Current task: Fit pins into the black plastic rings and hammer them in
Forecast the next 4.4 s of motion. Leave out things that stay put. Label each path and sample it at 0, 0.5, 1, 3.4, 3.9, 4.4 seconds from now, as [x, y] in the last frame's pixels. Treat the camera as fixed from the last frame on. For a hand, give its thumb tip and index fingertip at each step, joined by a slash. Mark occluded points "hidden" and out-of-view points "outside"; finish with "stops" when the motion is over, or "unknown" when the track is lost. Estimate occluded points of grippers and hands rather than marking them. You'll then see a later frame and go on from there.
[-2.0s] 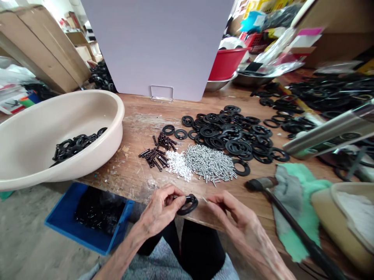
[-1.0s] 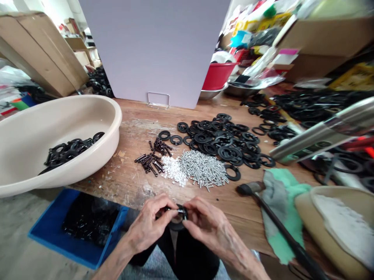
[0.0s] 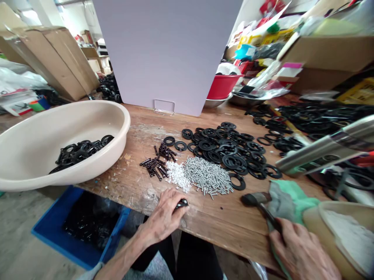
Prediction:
hammer with dark handle: [255, 221] [235, 219] [211, 217] [268, 215] stops
left hand: [185, 208]/[189, 204] [188, 207]/[190, 205] [186, 209]/[187, 207] [161, 174]/[166, 170] [161, 176]/[165, 172] [177, 190]/[175, 194]

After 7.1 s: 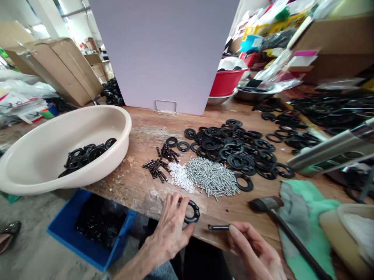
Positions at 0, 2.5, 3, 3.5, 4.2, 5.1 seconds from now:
black plastic pin: [219, 228] [195, 214] [194, 213] [193, 214] hidden hidden
left hand: [189, 223]/[192, 201] [189, 213]/[194, 220] [189, 213]/[191, 220] [188, 213]/[193, 219] [187, 209]/[188, 216] [184, 210]/[189, 211]

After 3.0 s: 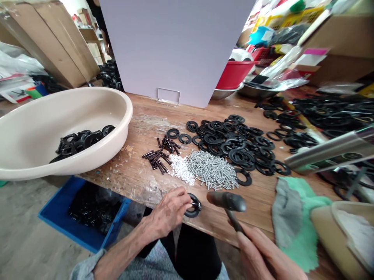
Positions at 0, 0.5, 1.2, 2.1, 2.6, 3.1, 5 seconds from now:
black plastic ring: [192, 205] [191, 206] [192, 205] [186, 198] [188, 197] [188, 208] [187, 212]
left hand: [190, 204]/[191, 211] [189, 204]/[193, 210] [189, 200]/[189, 207] [184, 201]/[189, 202] [185, 199]/[191, 201] [184, 200]/[185, 208] [185, 218]/[196, 211]

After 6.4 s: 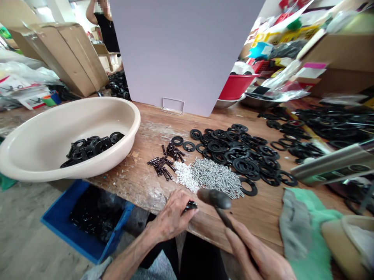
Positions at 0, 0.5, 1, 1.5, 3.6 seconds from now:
hammer with dark handle: [227, 221] [222, 218] [246, 215] [214, 218] [278, 230]
left hand: [194, 210]/[195, 208] [192, 211]/[192, 211] [191, 209]/[191, 207] [189, 209]/[189, 207] [192, 218]/[201, 197]
right hand: [231, 238]/[218, 218] [228, 238]/[217, 217] [237, 237]/[233, 209] [222, 233]/[214, 214] [254, 235]/[244, 219]

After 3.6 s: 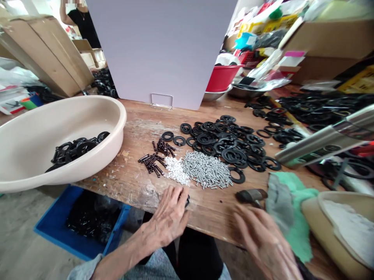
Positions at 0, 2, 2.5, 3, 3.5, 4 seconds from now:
hammer with dark handle: [261, 210] [261, 210] [244, 209] [227, 208] [207, 206] [230, 204]
left hand: [184, 211]/[192, 190] [178, 209]/[184, 203] [185, 201]/[187, 201] stops
right hand: [242, 220]/[233, 207] [187, 204]/[186, 197] unknown

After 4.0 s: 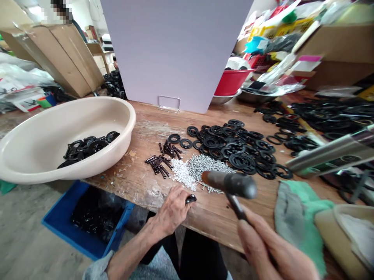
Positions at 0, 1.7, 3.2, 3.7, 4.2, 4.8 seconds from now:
hammer with dark handle: [238, 209] [264, 219] [264, 219] [243, 215] [221, 211] [233, 207]
black plastic ring: [190, 199] [190, 202] [193, 211] [191, 199] stops
left hand: [192, 202]/[191, 202] [188, 201]/[191, 207] [195, 213]/[200, 213] [198, 203]/[198, 201] stops
right hand: [236, 227]/[225, 206] [240, 223]/[232, 211] [203, 208]/[203, 210] unknown

